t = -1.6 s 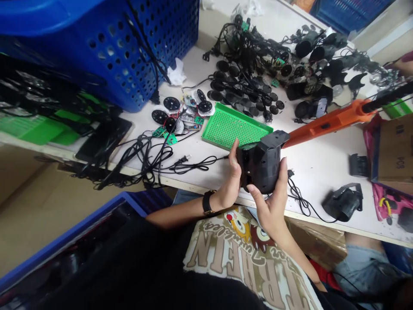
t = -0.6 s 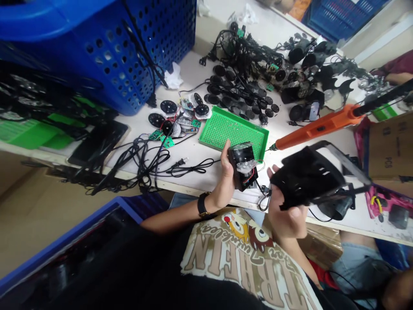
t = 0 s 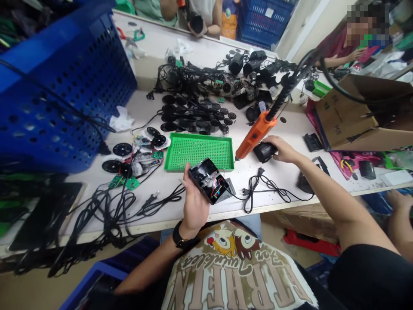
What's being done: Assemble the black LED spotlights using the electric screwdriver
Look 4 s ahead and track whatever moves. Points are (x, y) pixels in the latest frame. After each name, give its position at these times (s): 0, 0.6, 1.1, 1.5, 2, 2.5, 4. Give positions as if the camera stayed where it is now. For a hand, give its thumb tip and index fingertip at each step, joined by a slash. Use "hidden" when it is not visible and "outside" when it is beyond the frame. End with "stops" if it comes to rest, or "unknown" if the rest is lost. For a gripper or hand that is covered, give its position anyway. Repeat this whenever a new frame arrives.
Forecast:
black housing half with mounting bracket: (264, 152) (256, 134) (259, 177) (223, 188) (219, 188) (220, 187) (214, 187)
left hand: (180, 177)/(187, 160) (185, 173)/(190, 158) (192, 179)/(196, 162) (192, 194)/(193, 166) (193, 196)/(193, 166) (197, 195)/(193, 167) (206, 172)/(211, 171)
right hand: (273, 156)/(261, 143) (250, 141)/(264, 128) (251, 195)/(266, 154) (219, 207)/(230, 165) (217, 204)/(225, 163) (218, 203)/(226, 162) (225, 200)/(219, 184)

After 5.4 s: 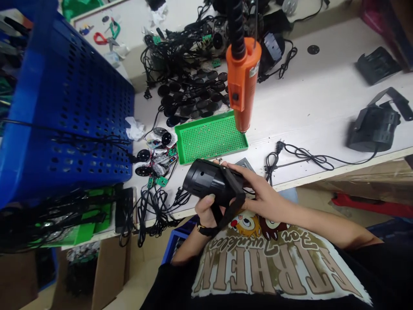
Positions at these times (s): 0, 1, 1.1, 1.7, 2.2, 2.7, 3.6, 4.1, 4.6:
black spotlight body with electronics and power cord: (208, 182) (223, 179) (223, 177) (215, 175) (214, 167) (217, 173) (210, 185) (215, 178) (217, 178)
black housing half with mounting bracket: (216, 184) (230, 180) (230, 178) (223, 175) (220, 165) (226, 176) (215, 186) (217, 182) (219, 182)
left hand: (213, 191)/(216, 168) (220, 177)/(216, 166) (218, 173)/(217, 164) (215, 173)/(209, 164) (185, 174)/(194, 149) (223, 189)/(201, 163) (210, 206)/(190, 164) (205, 181)/(207, 170) unknown
right hand: (232, 203)/(223, 162) (237, 192)/(233, 169) (239, 188)/(236, 164) (228, 190)/(237, 139) (230, 183)/(230, 155) (233, 196)/(227, 172) (226, 201)/(220, 166) (223, 192)/(229, 164) (223, 190)/(224, 145)

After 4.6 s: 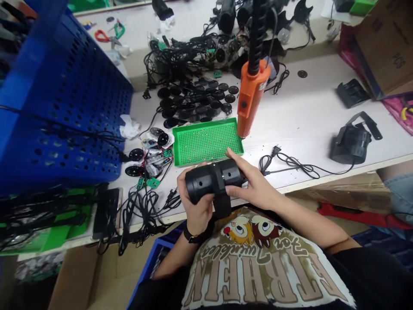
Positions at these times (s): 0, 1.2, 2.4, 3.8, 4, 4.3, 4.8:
black spotlight body with electronics and power cord: (214, 180) (226, 188) (217, 179) (230, 173) (285, 118) (378, 92) (302, 140)
black housing half with mounting bracket: (216, 183) (228, 190) (216, 181) (239, 177) (301, 126) (395, 98) (310, 139)
right hand: (220, 191)/(223, 149) (235, 164)/(228, 165) (243, 170)/(235, 168) (260, 193)/(248, 178) outside/(324, 120) outside/(411, 101) (315, 144)/(320, 145)

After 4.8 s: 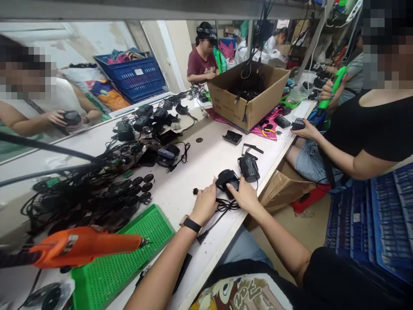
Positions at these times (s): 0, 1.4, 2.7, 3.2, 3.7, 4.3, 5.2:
black spotlight body with electronics and power cord: (227, 181) (246, 172) stops
black housing half with mounting bracket: (229, 178) (247, 169) stops
black housing half shell: (232, 138) (232, 138) (229, 138) (220, 145) (213, 155) (208, 160) (197, 172)
black housing half shell: hidden hidden hidden hidden hidden (136, 164) outside
left hand: (213, 200)/(217, 178) (211, 277)/(210, 244) unknown
right hand: (228, 184)/(236, 180) (190, 183)/(187, 168) (227, 139)/(231, 134) (219, 142)/(225, 139) (210, 158)/(213, 154) (143, 175)/(143, 166) outside

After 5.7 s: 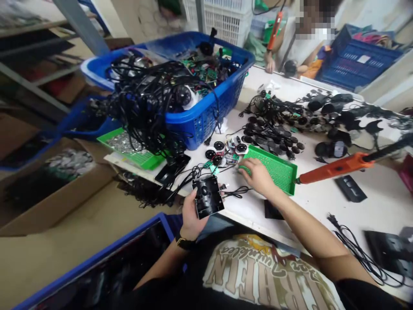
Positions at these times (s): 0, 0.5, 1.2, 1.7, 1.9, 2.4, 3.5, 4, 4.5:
black housing half shell: (208, 196) (213, 196) (220, 195) (251, 188) (259, 188) (265, 190) (272, 194) stops
LED module with black disc, circuit board and cord: (241, 149) (240, 149) (248, 150) (278, 184) (287, 186) (296, 190) (275, 191) (275, 192) (274, 194)
right hand: (240, 170)/(236, 168) (238, 152)/(241, 143) (256, 156)/(251, 144) (291, 220)/(278, 201) (298, 207)/(295, 200) (298, 202)/(303, 201) (285, 190)/(287, 196) (284, 190)/(285, 196) (282, 194)/(284, 199)

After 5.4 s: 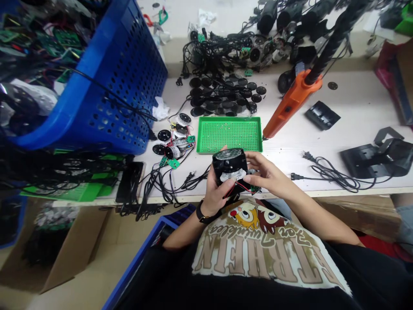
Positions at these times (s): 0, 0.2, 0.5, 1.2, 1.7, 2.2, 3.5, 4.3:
black housing half shell: (230, 167) (230, 168) (231, 168) (227, 168) (217, 160) hidden (204, 153) (216, 158)
LED module with black disc, circuit board and cord: (232, 174) (232, 175) (232, 175) (229, 167) (219, 159) (213, 158) (207, 157) (220, 161)
left hand: (233, 177)/(222, 152) (236, 177)/(223, 150) (237, 176)/(222, 150) (227, 161)/(226, 157) (214, 148)/(221, 153) unknown
right hand: (242, 178)/(239, 156) (242, 179)/(238, 156) (241, 178)/(237, 157) (241, 163)/(234, 152) (244, 178)/(244, 171) (232, 172)/(222, 162) (236, 158)/(238, 164) (230, 169)/(232, 173)

